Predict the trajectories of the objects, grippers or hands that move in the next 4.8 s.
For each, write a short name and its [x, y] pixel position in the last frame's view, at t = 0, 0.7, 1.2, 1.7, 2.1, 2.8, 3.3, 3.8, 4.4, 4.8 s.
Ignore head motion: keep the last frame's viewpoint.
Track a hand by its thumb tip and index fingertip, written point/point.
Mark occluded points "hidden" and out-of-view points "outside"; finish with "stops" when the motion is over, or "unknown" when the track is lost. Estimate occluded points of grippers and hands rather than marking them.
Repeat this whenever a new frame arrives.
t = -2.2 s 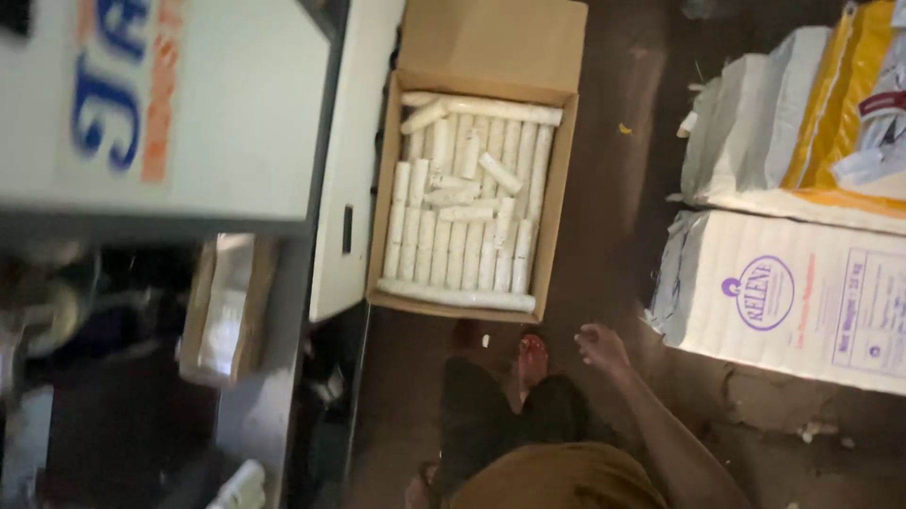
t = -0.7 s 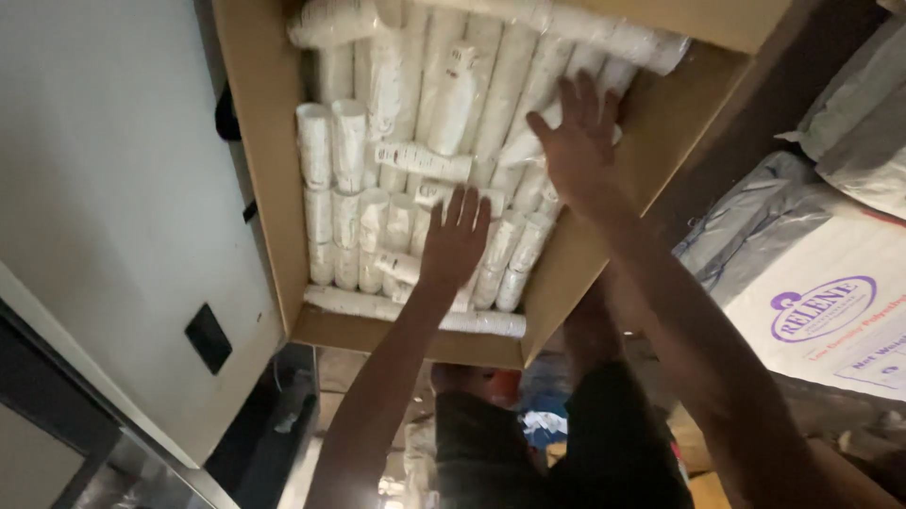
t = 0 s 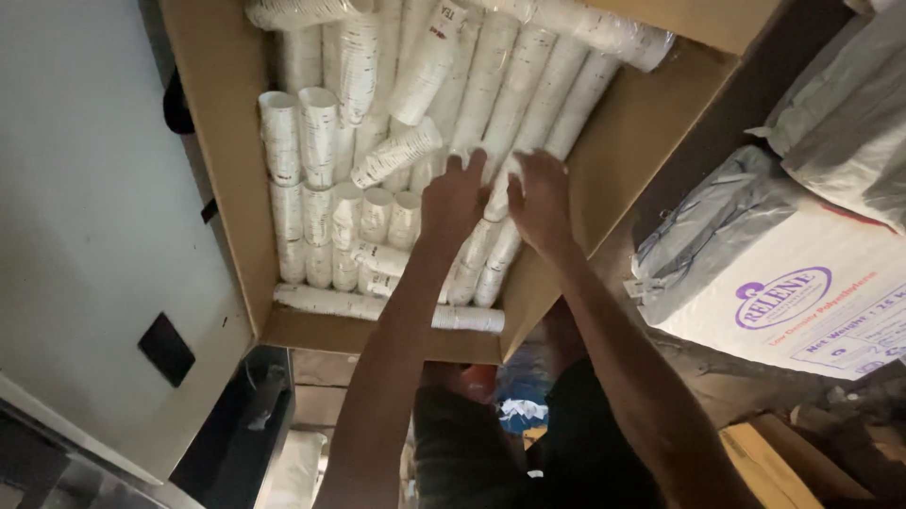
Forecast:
short wrapped paper cup stack: [304, 11] [304, 11] [304, 11] [304, 11] [326, 66] [383, 162] [394, 161] stops
short wrapped paper cup stack: [358, 68] [358, 68] [358, 51] [340, 136] [332, 124] [356, 155] stops
short wrapped paper cup stack: [426, 64] [464, 40] [446, 158] hidden hidden [448, 162] stops
short wrapped paper cup stack: [396, 153] [391, 139] [412, 145] [409, 183] [405, 163] stops
short wrapped paper cup stack: [396, 287] [396, 287] [396, 287] [396, 287] [396, 287] [396, 287] [402, 283] [325, 79] [291, 105] [240, 144]
short wrapped paper cup stack: [394, 262] [394, 262] [394, 262] [394, 262] [394, 262] [394, 262] [410, 249] [447, 217] [310, 30] [260, 13]
left hand: [486, 191]/[483, 153] [399, 161]/[371, 133] [375, 84]/[325, 30] [365, 132]/[353, 116] [361, 148]/[353, 105] [402, 314]/[399, 288] [402, 287]/[400, 269] [335, 104]/[306, 43] [332, 129]/[272, 82] [337, 205]/[274, 165]
right hand: [510, 175]/[517, 149] [430, 77]/[473, 46] [427, 115]/[431, 65] [418, 175]/[416, 138] [378, 95]/[373, 37] [408, 154]/[380, 113] [440, 270]/[452, 271] [419, 220]/[441, 206] [287, 23]/outside [237, 11]/outside

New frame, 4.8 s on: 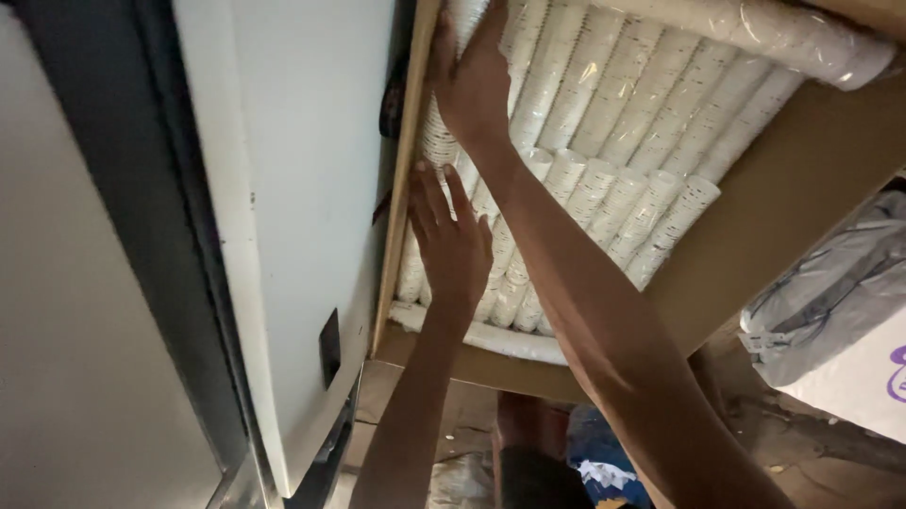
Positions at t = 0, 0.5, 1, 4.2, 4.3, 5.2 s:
short wrapped paper cup stack: [439, 139] [435, 135] [446, 107] hidden hidden hidden
left hand: [485, 214]/[446, 167] [492, 215]/[444, 163] [484, 207]/[444, 149] outside outside outside
right hand: [440, 26]/outside [437, 32]/outside [548, 144]/[569, 101] unknown

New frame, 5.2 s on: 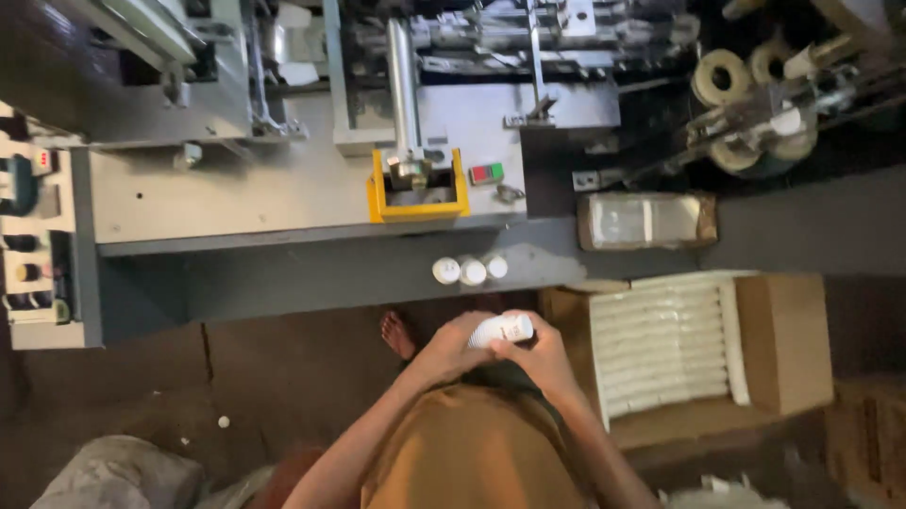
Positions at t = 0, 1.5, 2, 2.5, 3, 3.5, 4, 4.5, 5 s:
stack of white paper cups: [501, 332] [392, 269] [383, 272] stops
clear plastic sleeve: hidden hidden hidden hidden hidden hidden [644, 217] [641, 228] [559, 324]
left hand: [496, 357]/[498, 324] [403, 276]/[382, 259] [361, 351]/[304, 369] [518, 340]/[498, 331] [362, 413]/[366, 412] [485, 353]/[478, 353] [396, 413]/[410, 416] [466, 390]/[462, 394] [546, 325]/[496, 282]
right hand: [496, 342]/[502, 321] [519, 317]/[528, 294] [614, 285]/[617, 260] [640, 229]/[632, 222] [634, 224]/[630, 220] [634, 230]/[635, 235] [634, 225]/[633, 226] [642, 224]/[632, 227] [593, 321]/[571, 318]

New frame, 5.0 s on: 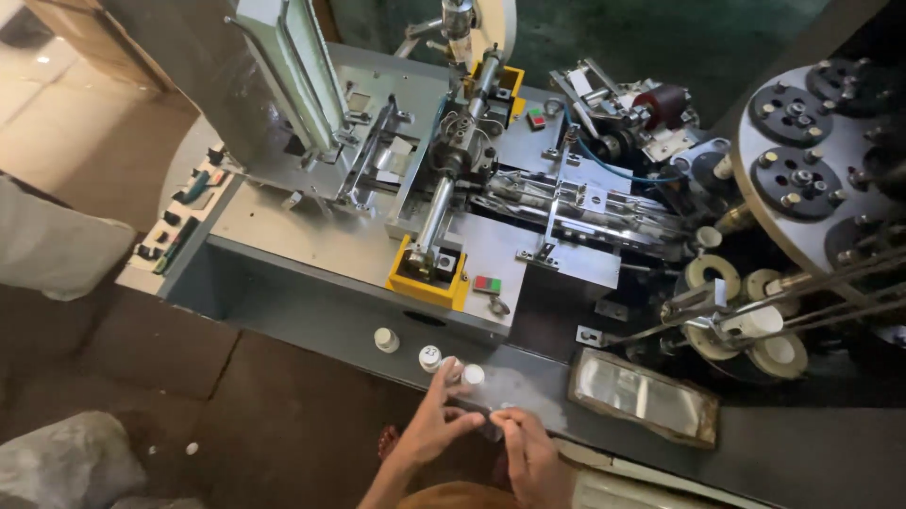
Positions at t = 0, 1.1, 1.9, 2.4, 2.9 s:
stack of white paper cups: [473, 378] [473, 378] [464, 384] [494, 415] [530, 427]
clear plastic sleeve: [488, 420] [470, 424] [472, 409] [486, 398] [524, 423]
left hand: [478, 417]/[453, 362] [471, 405]/[461, 409] [455, 385]/[449, 384] [472, 421]/[468, 411] [497, 430]/[516, 435]
right hand: [515, 424]/[500, 417] [464, 445]/[456, 438] [477, 366]/[476, 367] [501, 397]/[498, 392] [510, 404]/[503, 398]

